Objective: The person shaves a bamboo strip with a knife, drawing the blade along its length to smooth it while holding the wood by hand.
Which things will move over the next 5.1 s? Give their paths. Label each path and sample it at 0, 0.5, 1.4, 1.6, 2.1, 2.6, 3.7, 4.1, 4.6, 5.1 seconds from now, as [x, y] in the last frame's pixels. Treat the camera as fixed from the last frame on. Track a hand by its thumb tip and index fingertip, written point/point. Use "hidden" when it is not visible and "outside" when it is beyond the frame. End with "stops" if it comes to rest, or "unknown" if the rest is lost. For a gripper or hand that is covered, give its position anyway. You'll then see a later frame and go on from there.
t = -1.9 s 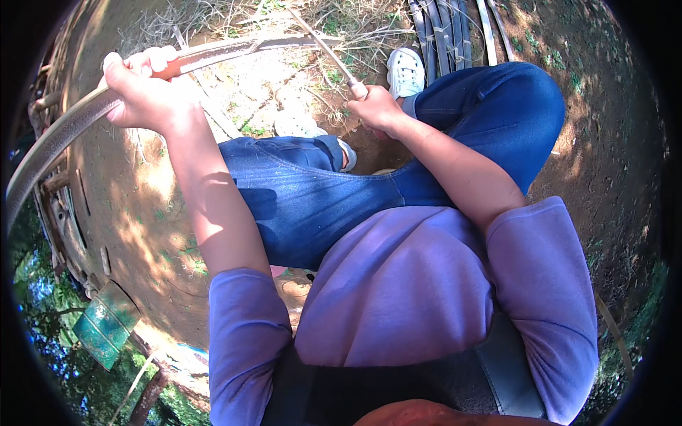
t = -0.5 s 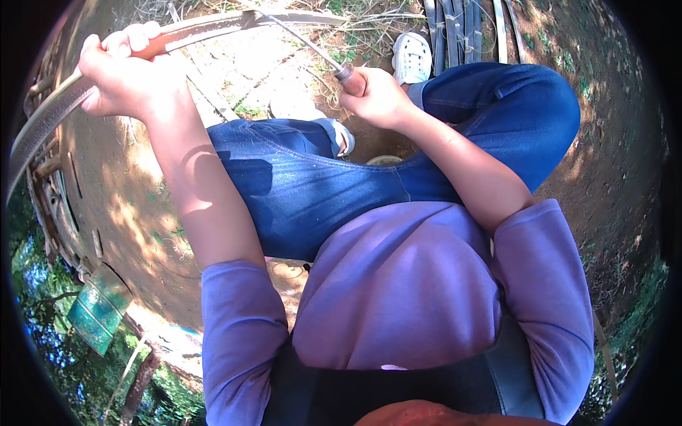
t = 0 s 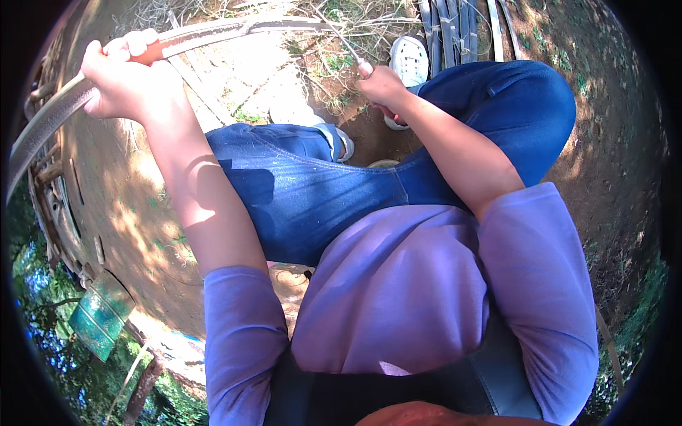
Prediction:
long bamboo strip: [147, 53] [144, 45] [113, 59] [113, 67] [117, 52] [113, 31] [151, 9] [153, 4] outside [149, 17]
knife with reddish wooden handle: [359, 62] [355, 57] outside outside [403, 21] [416, 33] [366, 47] [353, 48] [356, 47] [368, 52]
left hand: [102, 42]/[89, 61] [102, 36]/[98, 49] [92, 64]/[92, 67] [91, 73]/[92, 70] [82, 65]/[79, 64] [58, 86]/[72, 45] [77, 39]/[118, 13] [72, 54]/[121, 13] [63, 55]/[115, 2] [66, 72]/[116, 4]
right hand: [360, 81]/[367, 89] [359, 74]/[365, 81] [420, 2]/[439, 14] [413, 13]/[428, 25] [410, 43]/[418, 44] [412, 48]/[417, 45] [356, 58]/[358, 56] [353, 62]/[353, 60] [354, 65]/[352, 62] [358, 66]/[359, 64]

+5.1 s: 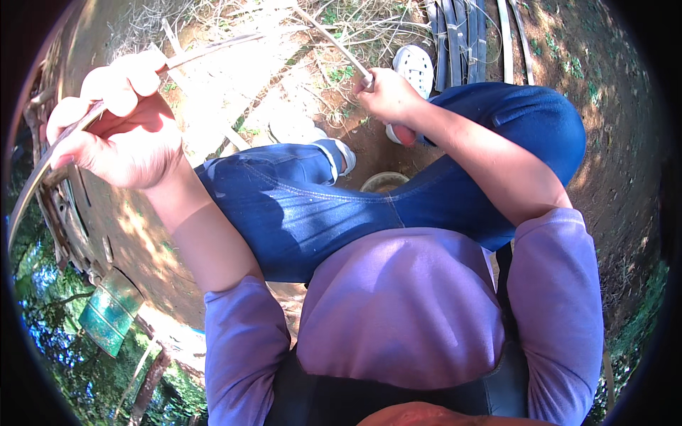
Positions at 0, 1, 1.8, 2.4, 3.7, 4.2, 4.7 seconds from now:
long bamboo strip: [112, 100] [104, 72] [107, 88] [99, 101] [136, 72] outside outside
knife with reddish wooden handle: [363, 73] [377, 75] [365, 70] [369, 73] outside outside outside
left hand: [49, 173]/[71, 105] [35, 158]/[51, 101] [41, 169]/[53, 115] [51, 154]/[69, 91] [132, 121]/[119, 68] [298, 50]/[291, 42] [159, 19]/[155, 4]
right hand: [353, 89]/[354, 86] [365, 86]/[370, 91] [359, 80]/[364, 84] [366, 81]/[369, 86] unknown

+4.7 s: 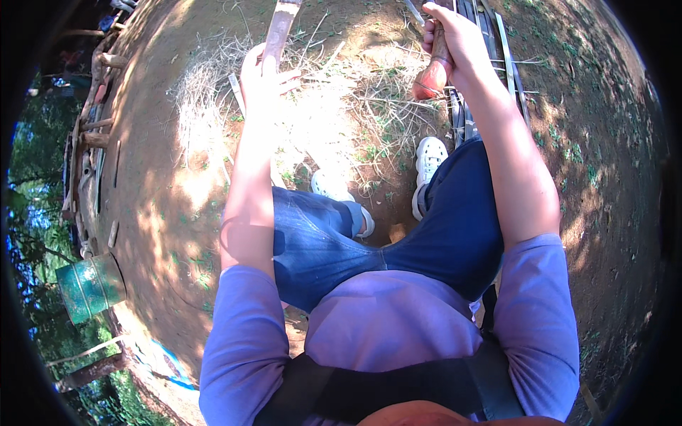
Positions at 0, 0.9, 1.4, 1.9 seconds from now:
long bamboo strip: [279, 27] [268, 23] outside [262, 32]
knife with reddish wooden handle: [435, 23] [373, 51] [380, 63] [337, 72]
left hand: [273, 60]/[270, 47] outside outside outside
right hand: [435, 6]/[434, 16] [362, 65]/[363, 56] [378, 78]/[372, 67] [325, 77]/[322, 64]

